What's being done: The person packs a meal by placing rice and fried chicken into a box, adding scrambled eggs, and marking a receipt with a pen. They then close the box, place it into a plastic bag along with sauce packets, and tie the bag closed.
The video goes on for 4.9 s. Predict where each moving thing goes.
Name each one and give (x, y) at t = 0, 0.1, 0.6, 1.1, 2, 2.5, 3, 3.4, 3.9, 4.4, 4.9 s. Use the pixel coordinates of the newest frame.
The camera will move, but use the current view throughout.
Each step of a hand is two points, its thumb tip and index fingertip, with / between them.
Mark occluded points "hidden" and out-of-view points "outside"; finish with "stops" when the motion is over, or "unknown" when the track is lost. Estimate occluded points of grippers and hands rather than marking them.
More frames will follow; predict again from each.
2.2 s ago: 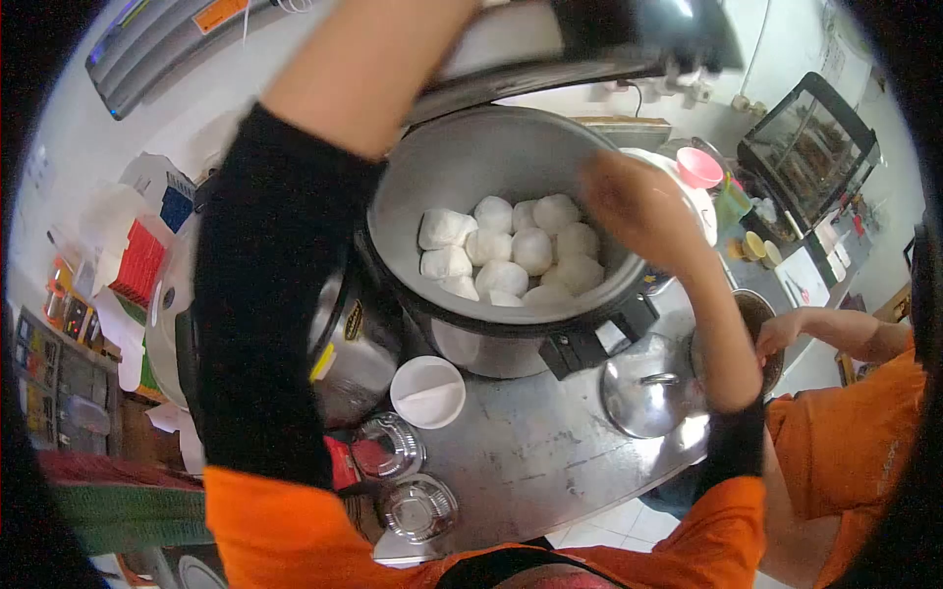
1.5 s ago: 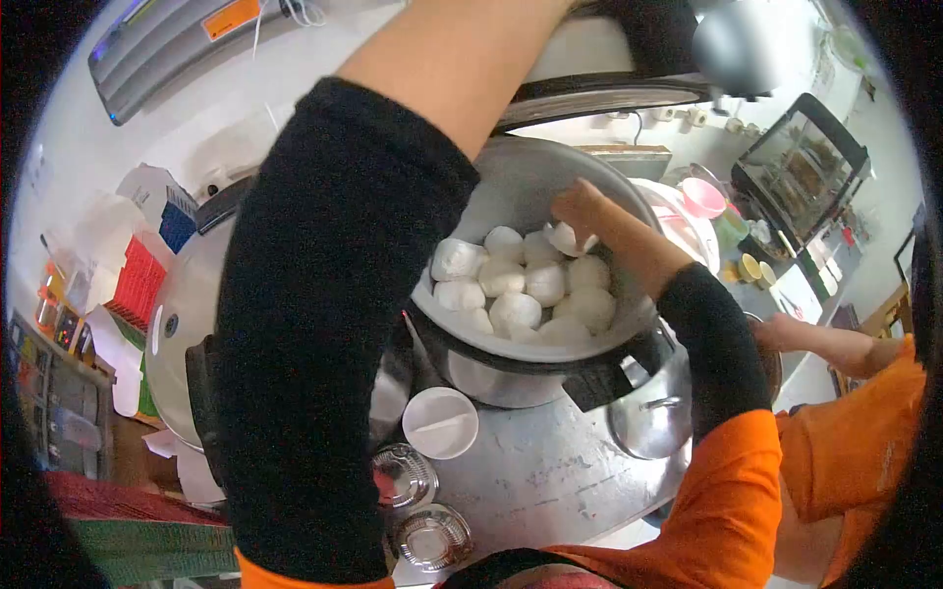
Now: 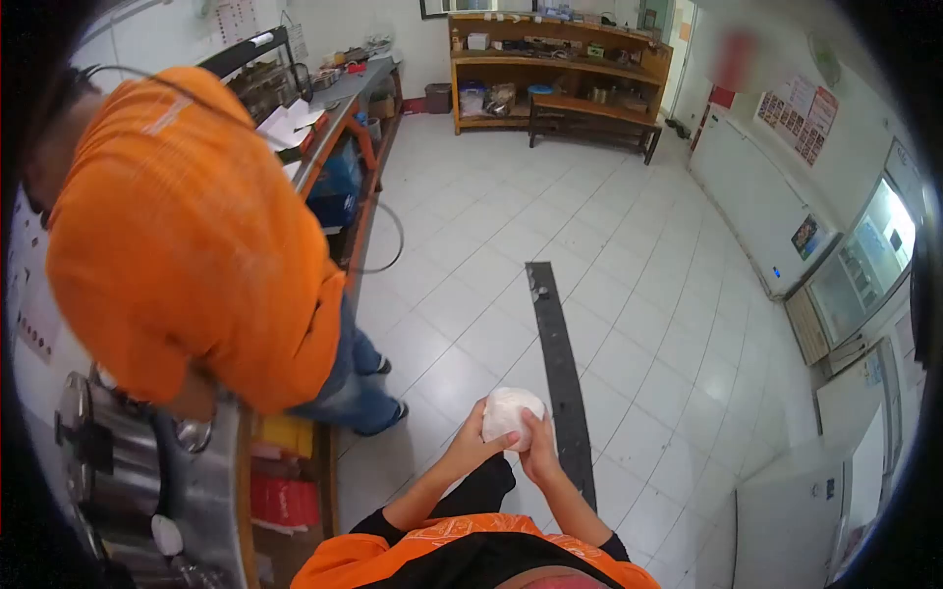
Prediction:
paper-wrapped rice ball: (513, 417) (522, 385) (558, 227) (454, 144) (325, 105) (311, 131) stops
clear plastic glove: hidden hidden hidden (198, 222) (198, 222) (199, 221) (240, 150) (279, 115) (289, 98) (291, 87) (292, 87)
left hand: (518, 434)/(504, 396) (529, 393)/(516, 366) (557, 207)/(551, 215) (457, 136)/(445, 145) (312, 139)/(310, 147) (207, 203)/(200, 210) (253, 135)/(251, 136) (293, 100)/(293, 99) (304, 86)/(304, 84) (308, 83)/(307, 83) (305, 78)/(302, 79)
right hand: (527, 408)/(524, 399) (537, 375)/(535, 368) (572, 214)/(568, 216) (466, 134)/(460, 132) (328, 100)/(327, 104) (308, 129)/(310, 131) (282, 116)/(277, 120) (286, 106)/(281, 110) (290, 88)/(282, 97) (292, 77)/(285, 82) (290, 78)/(284, 83)

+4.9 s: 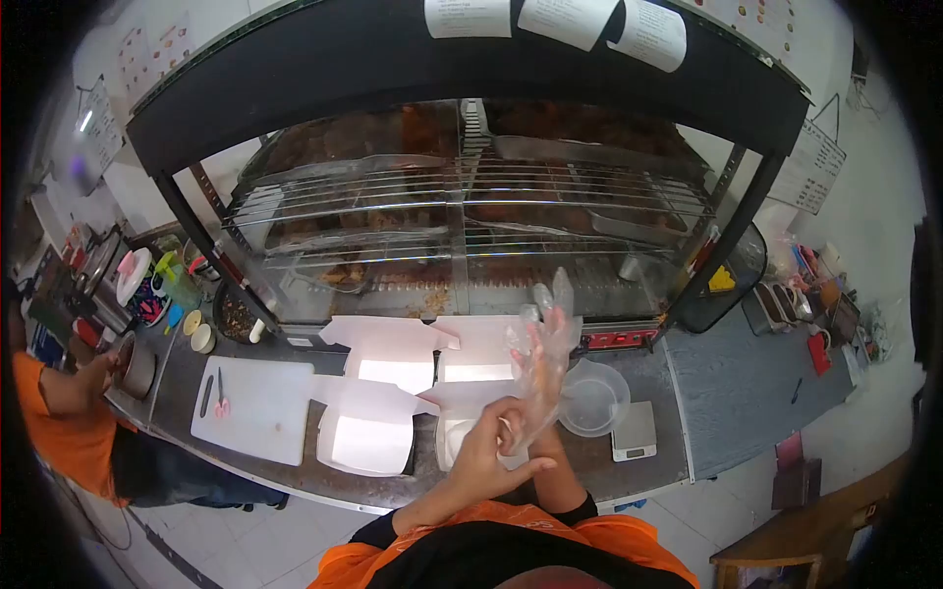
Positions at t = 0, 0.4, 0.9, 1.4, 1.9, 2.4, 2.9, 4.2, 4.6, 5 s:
clear plastic glove: (541, 358) (527, 371) (479, 403) (299, 392) (312, 224) (321, 212) (337, 290) (328, 449) (275, 338) (257, 282)
sliding glass door: (346, 218) (346, 218) (346, 218) (320, 230) (365, 207) (365, 207) (365, 207) (250, 243) (216, 250) hidden
fried chicken piece: hidden hidden hidden hidden hidden hidden (284, 251) (276, 403) (223, 334) (217, 288)
left hand: (532, 435)/(529, 420) (519, 464)/(520, 453) (281, 324)/(257, 304) (277, 282)/(251, 256) (263, 388)/(264, 373) (230, 394)/(232, 385) (226, 365)/(230, 358) (242, 264)/(198, 255) (208, 332)/(188, 305) (189, 415)/(180, 402)
right hand: (548, 343)/(549, 309) (569, 354)/(519, 306) (500, 385)/(506, 332) (262, 359)/(270, 344) (276, 221)/(291, 205) (274, 204)/(292, 193) (304, 247)/(296, 234) (292, 395)/(285, 387) (224, 329)/(231, 322) (230, 275)/(239, 262)

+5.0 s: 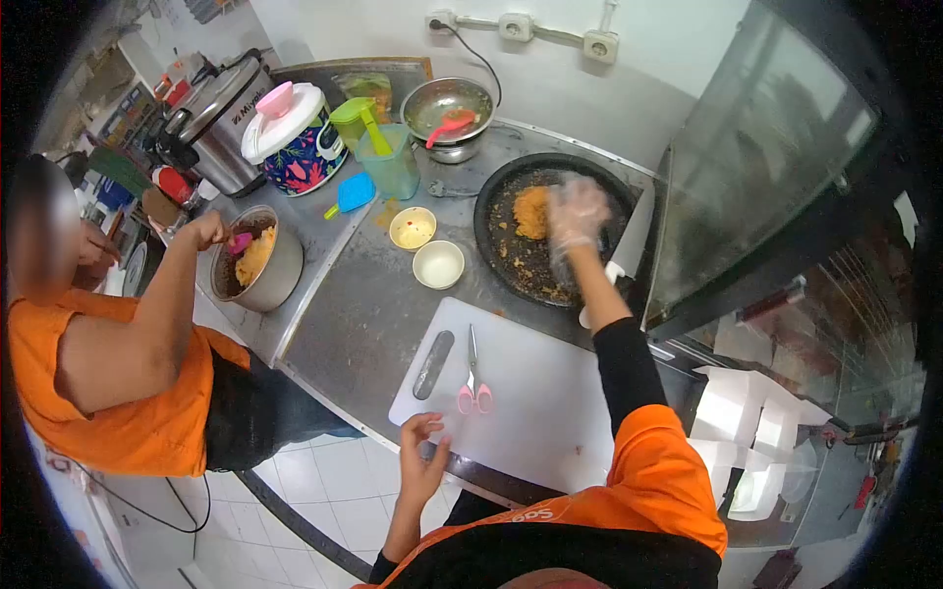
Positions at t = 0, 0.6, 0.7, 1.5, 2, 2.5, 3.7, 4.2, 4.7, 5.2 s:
clear plastic glove: (576, 218) (580, 171) (558, 213) (551, 221) (560, 181) (578, 174) (546, 228) (601, 303) (752, 553) (777, 504)
fried chicken piece: (532, 212) (532, 212) (532, 212) (532, 212) (532, 212) (532, 212) (544, 202) (593, 267) (737, 518) (778, 485)
black stone pestle: (575, 191) (562, 132) (542, 191) (527, 206) (532, 166) (560, 153) (586, 201) (586, 201) hidden hidden
left hand: (451, 441)/(430, 416) (438, 409)/(424, 390) (436, 403)/(423, 385) (444, 401)/(434, 380) (449, 405)/(442, 383) (451, 402)/(444, 383) (444, 437)/(440, 417) (491, 456)/(490, 434) (650, 519)/(655, 502) (698, 533)/(705, 508)
right hand: (554, 196)/(572, 182) (538, 147)/(569, 126) (530, 180)/(555, 155) (519, 207)/(536, 186) (524, 164)/(546, 153) (541, 160)/(558, 151) (533, 243)/(534, 210) (612, 260)/(618, 240) (760, 531)/(761, 494) (766, 500)/(774, 480)

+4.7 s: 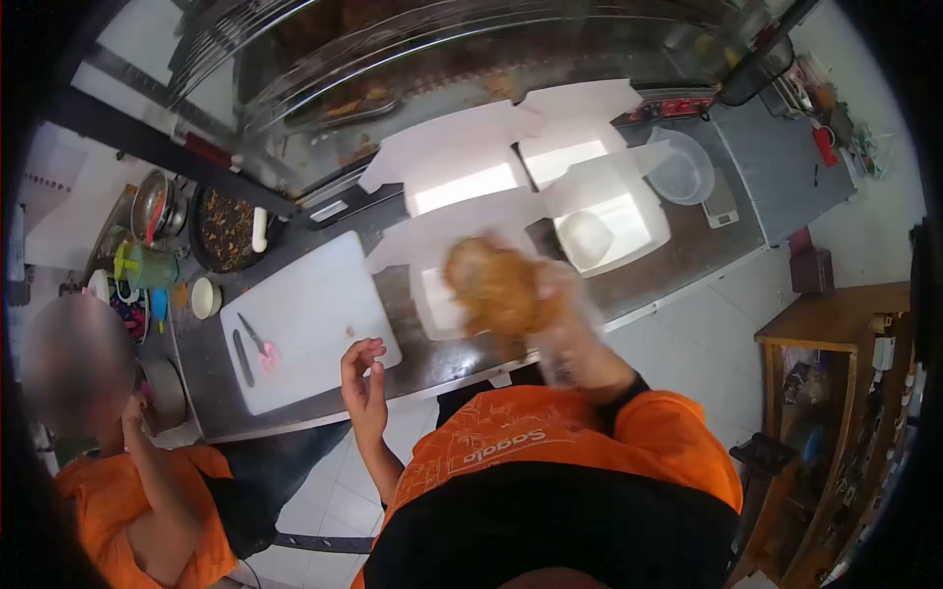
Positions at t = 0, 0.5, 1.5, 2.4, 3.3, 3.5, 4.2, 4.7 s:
paper-wrapped rice ball: (586, 237) (586, 237) (586, 237) (586, 237) hidden hidden (785, 189) (786, 164)
red and white takeout box: (610, 224) (610, 224) (610, 224) (610, 224) (650, 232) (702, 233) (790, 194) (790, 158)
clear plastic glove: (567, 324) (641, 220) (143, 255) hidden hidden hidden hidden hidden
fried chicken piece: (498, 292) (631, 198) (637, 216) (637, 216) (661, 230) (708, 231) (797, 198) (793, 160)
paper receipt: hidden hidden hidden (609, 294) (661, 259) (768, 208) (873, 209) (847, 161)
left hand: (378, 361)/(368, 341) (452, 342)/(429, 311) (126, 273)/(127, 231) (599, 312)/(585, 258) (659, 234)/(661, 222) (758, 162)/(774, 167) (872, 190)/(875, 195) (844, 147)/(844, 145)
right hand: (538, 288)/(482, 245) (612, 227)/(602, 199) (397, 271)/(378, 237) (638, 305)/(656, 276) (697, 212)/(693, 218) (742, 217)/(734, 223) (809, 203)/(804, 205) (798, 151)/(792, 154)

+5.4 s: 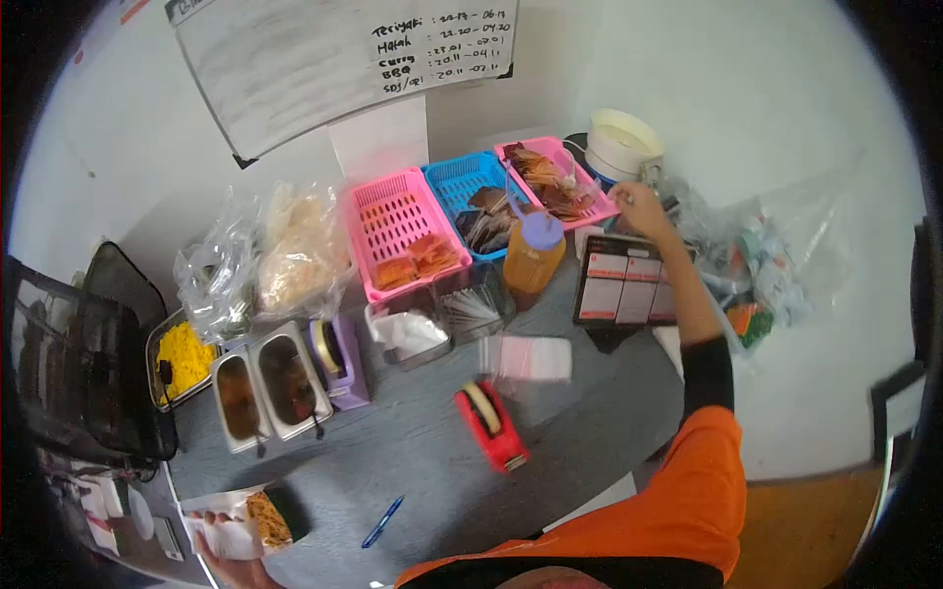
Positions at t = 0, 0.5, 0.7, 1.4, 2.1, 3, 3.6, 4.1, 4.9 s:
paper receipt: (221, 527) (241, 551) (243, 557) (174, 574) (142, 562) (128, 532) (143, 570) (140, 558) (210, 466)
small sauce packet: hidden (590, 198) (597, 175) (249, 511) hidden hidden hidden hidden hidden
left hand: (194, 530)/(193, 505) (206, 551)/(192, 526) (207, 562)/(196, 536) (153, 562)/(155, 548) (126, 548)/(126, 533) (111, 520)/(109, 507) (124, 552)/(123, 545) (121, 539)/(119, 530) (192, 456)/(194, 447)
right hand: (611, 204)/(607, 198) (588, 201)/(591, 194) (604, 168)/(608, 174) (251, 516)/(248, 509) outside/(160, 541) (200, 238)/(209, 224) (208, 519)/(204, 513) (205, 534)/(199, 514) (157, 391)/(152, 367)

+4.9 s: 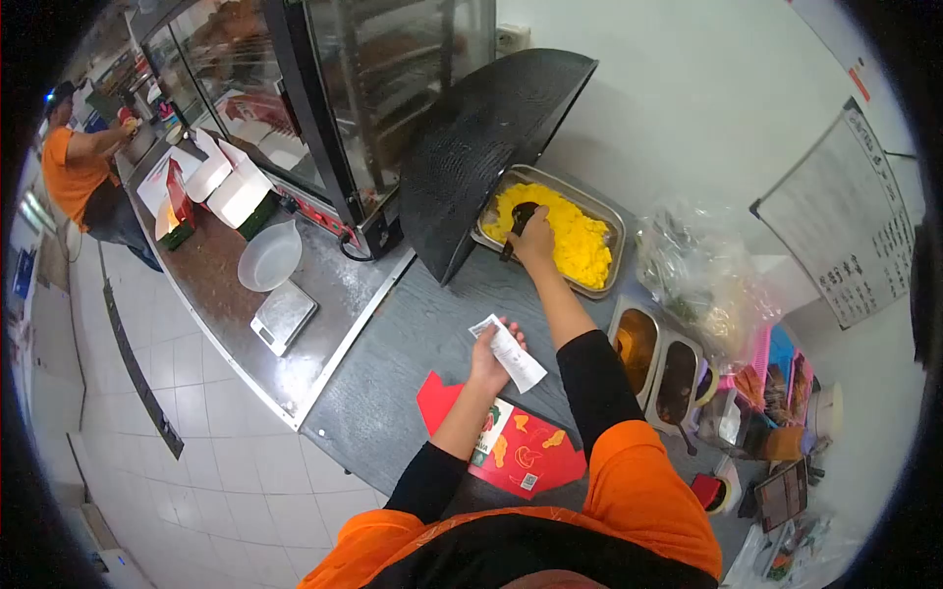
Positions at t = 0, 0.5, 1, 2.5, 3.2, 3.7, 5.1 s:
red and white takeout box: (508, 442) (508, 442) (508, 442) (508, 442) (485, 379) (491, 372) (484, 367)
paper receipt: (508, 353) (512, 284) (517, 277) (494, 270) (467, 316) (437, 352) (395, 334)
black serving spoon: (522, 219) hidden hidden (511, 230) (565, 238) (524, 366) (479, 321)
black mesh food cover: (479, 147) (480, 155) (480, 161) (478, 147) (462, 175) stops
left hand: (494, 323)/(505, 318) (491, 256)/(505, 252) (489, 251)/(510, 249) (476, 249)/(492, 245) (485, 309)/(497, 318) (455, 382)/(459, 354) (433, 354)/(448, 344)
right hand: (512, 226)/(539, 207) (523, 192)/(523, 171) (511, 230)/(507, 214) (511, 233)/(514, 242) (588, 255)/(592, 272) (530, 391)/(525, 377) (491, 365)/(491, 327)

